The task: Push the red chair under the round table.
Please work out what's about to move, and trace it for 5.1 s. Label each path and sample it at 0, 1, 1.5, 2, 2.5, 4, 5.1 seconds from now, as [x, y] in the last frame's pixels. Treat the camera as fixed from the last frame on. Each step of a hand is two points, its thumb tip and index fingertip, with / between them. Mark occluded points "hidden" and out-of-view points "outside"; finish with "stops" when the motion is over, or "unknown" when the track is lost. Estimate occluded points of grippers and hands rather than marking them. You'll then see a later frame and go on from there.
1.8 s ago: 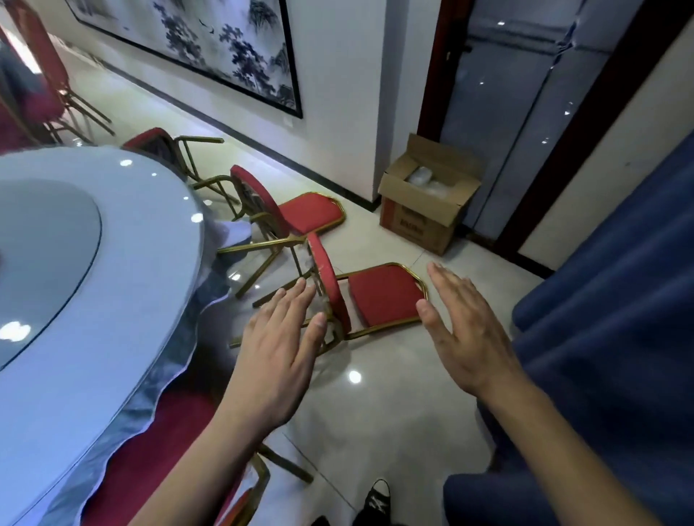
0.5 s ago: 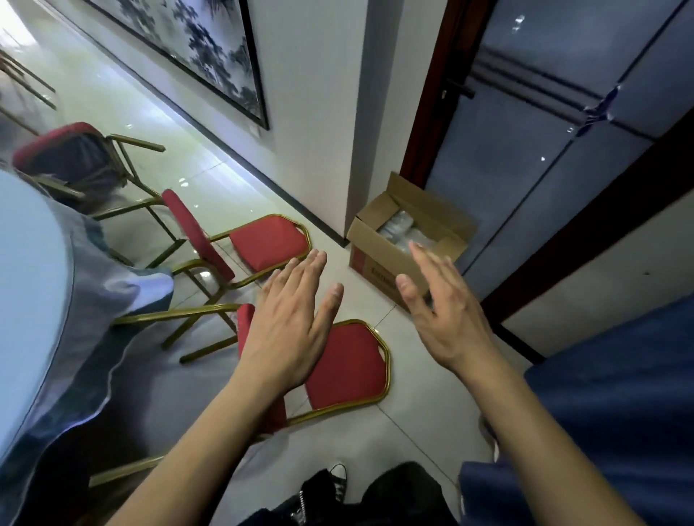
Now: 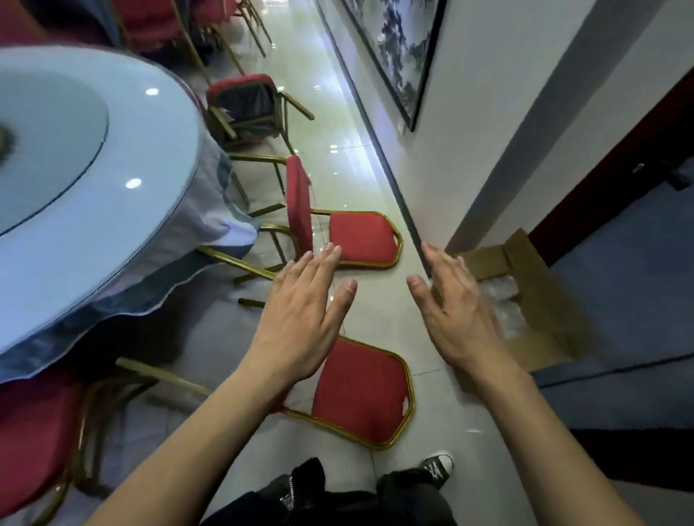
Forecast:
red chair with gold frame: [314, 380] [314, 380] [314, 380] [314, 380] [314, 380] [317, 373] [330, 372]
left hand: [350, 282]/[340, 246] [412, 407]/[353, 389] [402, 379]/[356, 369] [391, 370]/[361, 371] [378, 392]/[359, 391] [370, 428]/[349, 436] [423, 427]/[399, 431]
right hand: [415, 274]/[425, 240] [424, 316]/[396, 285] [412, 305]/[389, 277] [391, 328]/[375, 308] [387, 361]/[371, 351] [392, 374]/[380, 348] [393, 343]/[387, 324]

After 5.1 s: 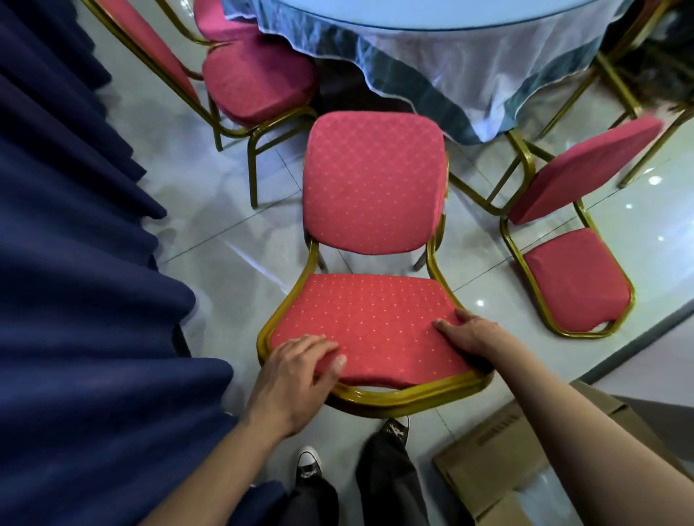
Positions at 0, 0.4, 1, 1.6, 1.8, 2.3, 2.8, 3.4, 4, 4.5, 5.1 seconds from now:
red chair with gold frame: [374, 249] [387, 221] [380, 158] [372, 98] [380, 90] [376, 76] [357, 63] [333, 54] [333, 56] [326, 164] [326, 164]
left hand: [339, 351]/[334, 336] [326, 291]/[332, 294] [327, 152]/[325, 190] [333, 57]/[330, 111] [331, 61]/[330, 113] [314, 37]/[316, 89] [300, 36]/[298, 81] [271, 6]/[269, 54] outside/[287, 33] outside/[418, 13] outside/[674, 54]
right hand: [436, 315]/[459, 308] [445, 287]/[435, 296] [442, 155]/[446, 196] [440, 59]/[450, 103] [440, 57]/[446, 108] [411, 43]/[428, 79] [401, 55]/[403, 92] [367, 44]/[367, 74] [374, 7]/[375, 42] [511, 2]/[499, 40] outside

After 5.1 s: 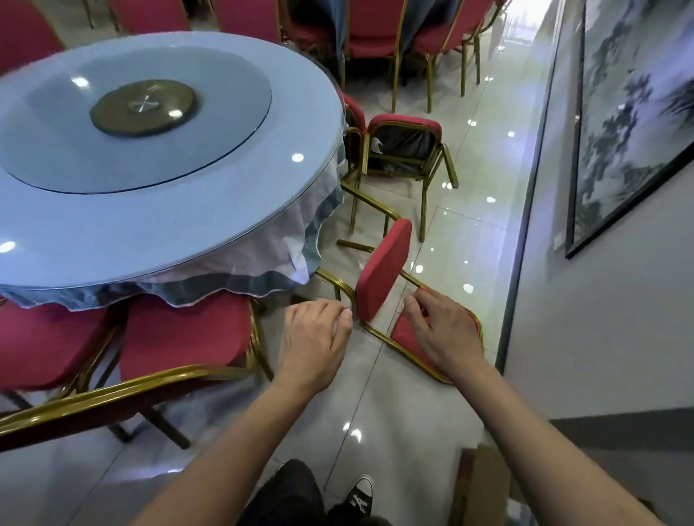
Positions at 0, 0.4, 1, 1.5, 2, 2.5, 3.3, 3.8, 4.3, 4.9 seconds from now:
red chair with gold frame: [388, 293] [388, 293] [388, 293] [388, 293] [388, 293] [388, 293] [399, 304] [406, 281] [406, 263] [406, 247]
left hand: [344, 309]/[347, 317] [400, 276]/[398, 289] [420, 230]/[414, 235] [447, 261]/[436, 260] [445, 315]/[429, 309] [424, 340]/[406, 336] [427, 344]/[405, 339] [433, 325]/[410, 324] [422, 311]/[399, 313] [420, 286]/[400, 294]
right hand: [410, 297]/[407, 306] [456, 271]/[452, 280] [461, 222]/[459, 236] [486, 242]/[484, 250] [464, 284]/[460, 276] [456, 307]/[455, 296] [449, 311]/[451, 296] [464, 288]/[465, 272] [465, 269]/[470, 257] [454, 246]/[466, 243]

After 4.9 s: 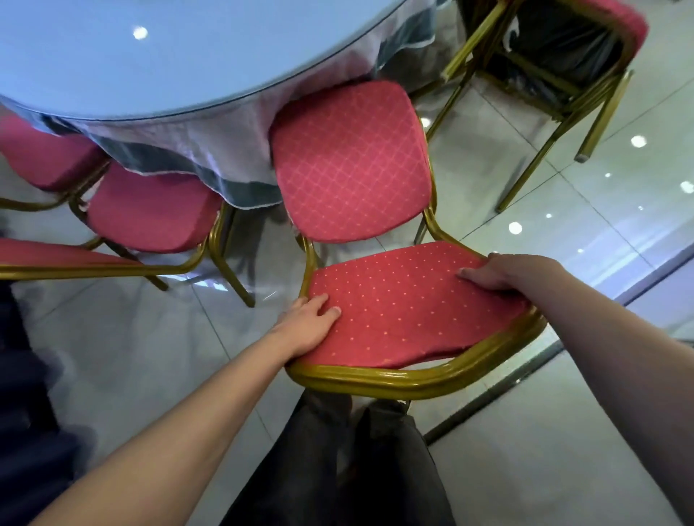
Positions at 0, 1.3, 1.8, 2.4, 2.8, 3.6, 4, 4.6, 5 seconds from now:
red chair with gold frame: [371, 233] [313, 127] [301, 101] [247, 99] [222, 103] [298, 174] stops
left hand: [341, 303]/[327, 292] [338, 159]/[312, 140] [292, 117]/[273, 103] [176, 124]/[168, 101] [153, 123]/[145, 100] [111, 63]/[146, 45] [259, 0]/outside outside outside
right hand: [455, 267]/[490, 268] [455, 94]/[433, 130] [417, 82]/[407, 119] [306, 94]/[311, 129] [276, 88]/[283, 103] [277, 37]/[300, 3] [454, 18]/outside outside outside

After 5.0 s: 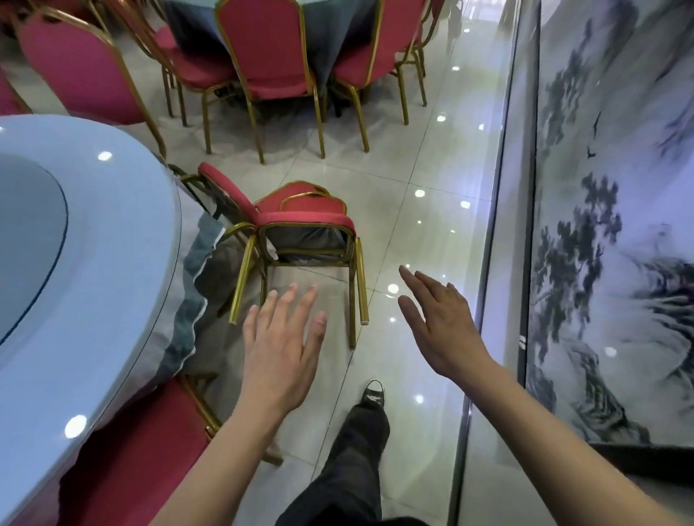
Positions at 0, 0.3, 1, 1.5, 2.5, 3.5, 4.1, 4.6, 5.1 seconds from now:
left hand: [315, 310]/[312, 279] [353, 212]/[347, 197] [402, 109]/[388, 110] [407, 54]/[387, 57] outside [305, 3]/[289, 24] [312, 70]/[307, 88] [317, 141]/[319, 157] [332, 203]/[336, 213]
right hand: [408, 294]/[405, 265] [409, 212]/[406, 195] [440, 113]/[431, 106] [431, 56]/[417, 54] outside [303, 5]/[286, 12] [287, 56]/[275, 68] [282, 139]/[275, 150] [292, 199]/[285, 207]

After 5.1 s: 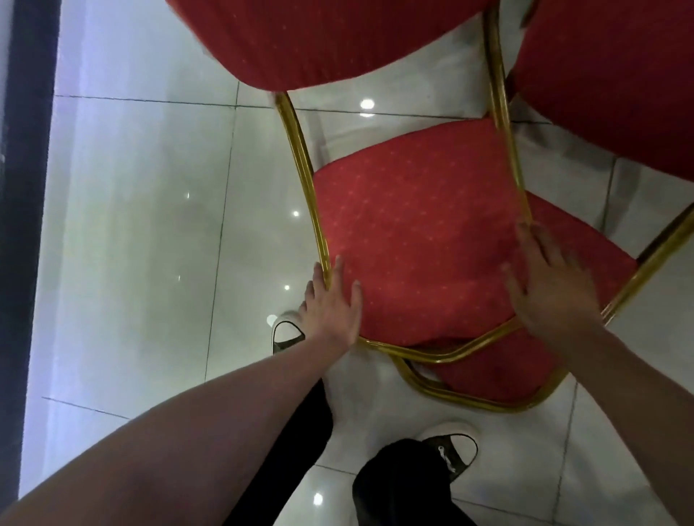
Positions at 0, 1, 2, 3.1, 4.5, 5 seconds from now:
left hand: [357, 281]/[339, 254] [351, 286]/[312, 252] unknown
right hand: [505, 264]/[524, 223] [470, 267]/[516, 224] unknown

